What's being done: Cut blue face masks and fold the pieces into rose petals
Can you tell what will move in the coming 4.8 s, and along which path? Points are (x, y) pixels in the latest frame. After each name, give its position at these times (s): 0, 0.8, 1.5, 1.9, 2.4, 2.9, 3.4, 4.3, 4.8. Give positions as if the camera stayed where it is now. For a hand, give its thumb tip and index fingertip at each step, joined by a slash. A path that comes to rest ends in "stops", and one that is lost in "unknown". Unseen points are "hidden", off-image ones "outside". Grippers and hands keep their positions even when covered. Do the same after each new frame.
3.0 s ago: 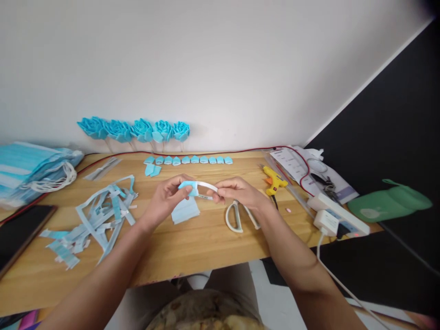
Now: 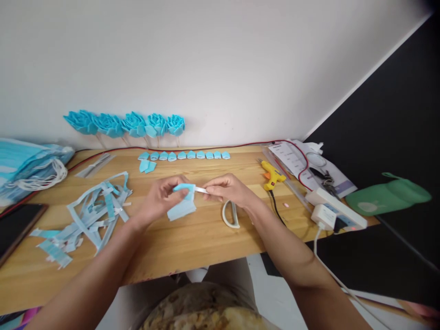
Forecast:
small folded blue mask piece: (185, 191) (182, 186) (178, 182) (188, 193) (180, 185) (186, 191) (182, 186) (181, 188) (178, 182)
left hand: (192, 191)/(188, 196) (186, 184)/(183, 191) (181, 179)/(179, 190) (193, 194)/(190, 200) (185, 182)/(177, 193) (191, 191)/(186, 199) (187, 184)/(182, 191) (187, 187)/(183, 193) (182, 180)/(180, 188)
right hand: (205, 191)/(199, 192) (207, 190)/(202, 193) (211, 186)/(207, 190) (204, 190)/(201, 191) (208, 187)/(205, 190) (203, 191)/(200, 192) (210, 189)/(203, 187) (208, 190)/(204, 190) (211, 184)/(207, 186)

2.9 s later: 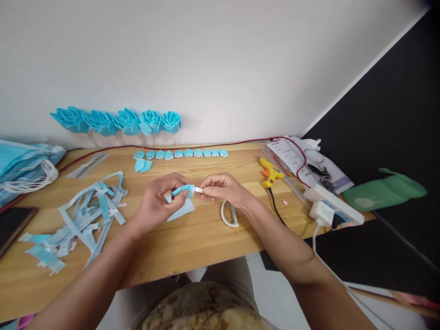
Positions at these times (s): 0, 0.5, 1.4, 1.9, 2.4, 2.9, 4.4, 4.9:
small folded blue mask piece: (184, 191) (179, 186) (178, 188) (174, 182) (185, 192) (173, 179) hidden (187, 193)
thin white tape roll: (196, 190) (195, 186) (193, 188) (193, 184) (194, 192) (193, 182) stops
left hand: (188, 190)/(183, 200) (185, 184)/(179, 191) (184, 187)/(180, 193) (179, 180)/(177, 188) (191, 192)/(187, 198) (177, 177)/(176, 185) unknown
right hand: (201, 191)/(198, 192) (208, 188)/(200, 186) (206, 189)/(202, 190) (209, 184)/(205, 185) (199, 193)/(195, 192) (210, 187)/(200, 182) (205, 188)/(189, 185) (205, 187)/(191, 186)

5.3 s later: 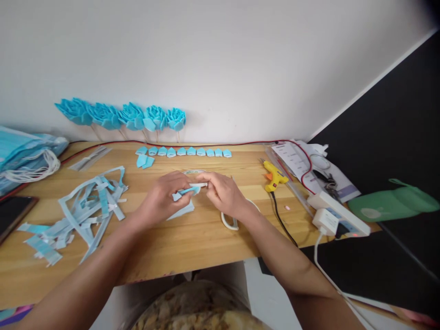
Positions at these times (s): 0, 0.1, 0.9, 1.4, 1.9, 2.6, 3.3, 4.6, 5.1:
small folded blue mask piece: (188, 191) (188, 190) (186, 185) (182, 179) (172, 170) (173, 172) (175, 175) (177, 173) (168, 170)
thin white tape roll: (196, 179) (196, 178) (192, 173) (188, 168) (179, 158) (184, 159) (184, 161) (189, 163) (183, 156)
white-handled scissors: (232, 218) (232, 218) (232, 218) (232, 218) (236, 205) (252, 202) (224, 197) (214, 196) (225, 194)
right hand: (210, 186)/(195, 178) (210, 185)/(196, 175) (210, 177)/(209, 179) (216, 167)/(213, 173) (238, 212)/(239, 199) (255, 206)/(235, 186) (230, 186)/(207, 189) (208, 203)/(195, 195) (238, 183)/(203, 193)

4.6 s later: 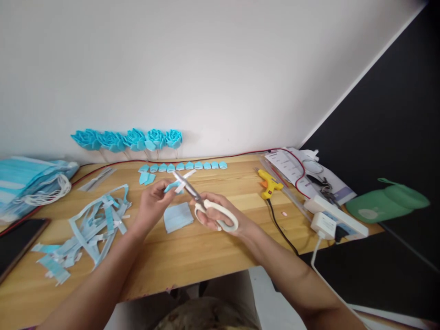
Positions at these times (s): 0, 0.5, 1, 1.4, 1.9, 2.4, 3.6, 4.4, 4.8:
small folded blue mask piece: (175, 187) (166, 185) (167, 189) (167, 188) (172, 194) (172, 194) (176, 194) (168, 183) (168, 184)
thin white tape roll: (185, 177) (179, 171) (182, 173) (181, 173) (184, 179) (184, 179) (190, 184) (217, 178) (225, 186)
white-handled scissors: (204, 205) (212, 202) (214, 201) (216, 198) (217, 197) (218, 196) (220, 214) (203, 224) (203, 224)
left hand: (179, 190)/(177, 193) (168, 183)/(167, 191) (170, 185)/(167, 193) (169, 186)/(167, 193) (174, 191)/(169, 198) (174, 191)/(170, 198) (178, 192)/(176, 201) (172, 183)/(172, 186) (170, 181)/(170, 186)
right hand: (201, 213)/(191, 206) (225, 192)/(197, 204) (224, 185)/(198, 199) (225, 184)/(200, 198) (224, 179)/(199, 194) (223, 179)/(202, 196) (221, 213)/(230, 225) (220, 186)/(216, 185) (200, 201)/(199, 204)

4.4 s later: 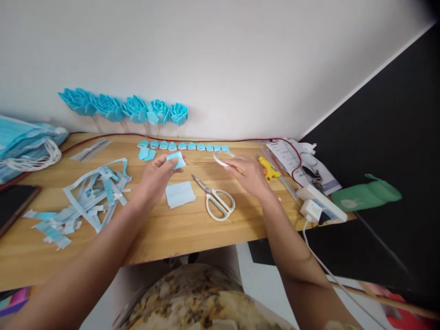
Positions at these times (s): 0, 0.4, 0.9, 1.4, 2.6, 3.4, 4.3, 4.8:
small folded blue mask piece: (176, 160) (175, 161) (175, 161) (178, 162) (192, 180) (192, 179) (191, 175) (189, 174)
thin white tape roll: (224, 160) (232, 169) stops
left hand: (180, 160)/(180, 163) (178, 159)/(177, 163) (179, 159)/(178, 163) (182, 161)/(179, 167) (199, 177)/(192, 186) (197, 176)/(192, 186) (196, 176)/(192, 180) (194, 173)/(190, 180)
right hand: (226, 169)/(222, 167) (204, 182)/(202, 184) (201, 179)/(199, 182) (204, 175)/(203, 175) (205, 178)/(197, 176) (203, 179)/(196, 176) (201, 181)/(194, 179) (200, 181)/(192, 176)

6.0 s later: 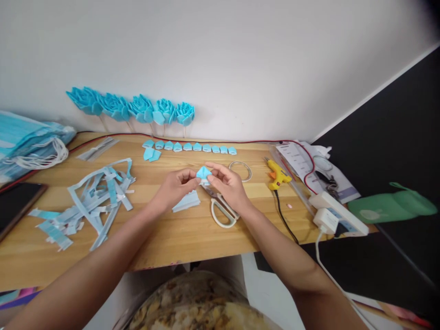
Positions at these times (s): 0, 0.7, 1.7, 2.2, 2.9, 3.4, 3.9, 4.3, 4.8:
small folded blue mask piece: (203, 174) (187, 162) (224, 227) (218, 227) (211, 227) (216, 195) (205, 181) (203, 182) (201, 180)
white-handled scissors: (220, 206) (220, 206) (215, 200) (216, 201) (217, 201) (226, 197) stops
left hand: (204, 180)/(195, 187) (189, 165)/(185, 171) (221, 227)/(223, 231) unknown
right hand: (209, 177)/(205, 164) (211, 176)/(206, 173) (209, 177)/(206, 177) (226, 183)/(225, 184) (227, 180)/(227, 181) (244, 170)/(243, 171) (224, 173)/(219, 175) (215, 180)/(208, 180) (213, 179)/(206, 179)

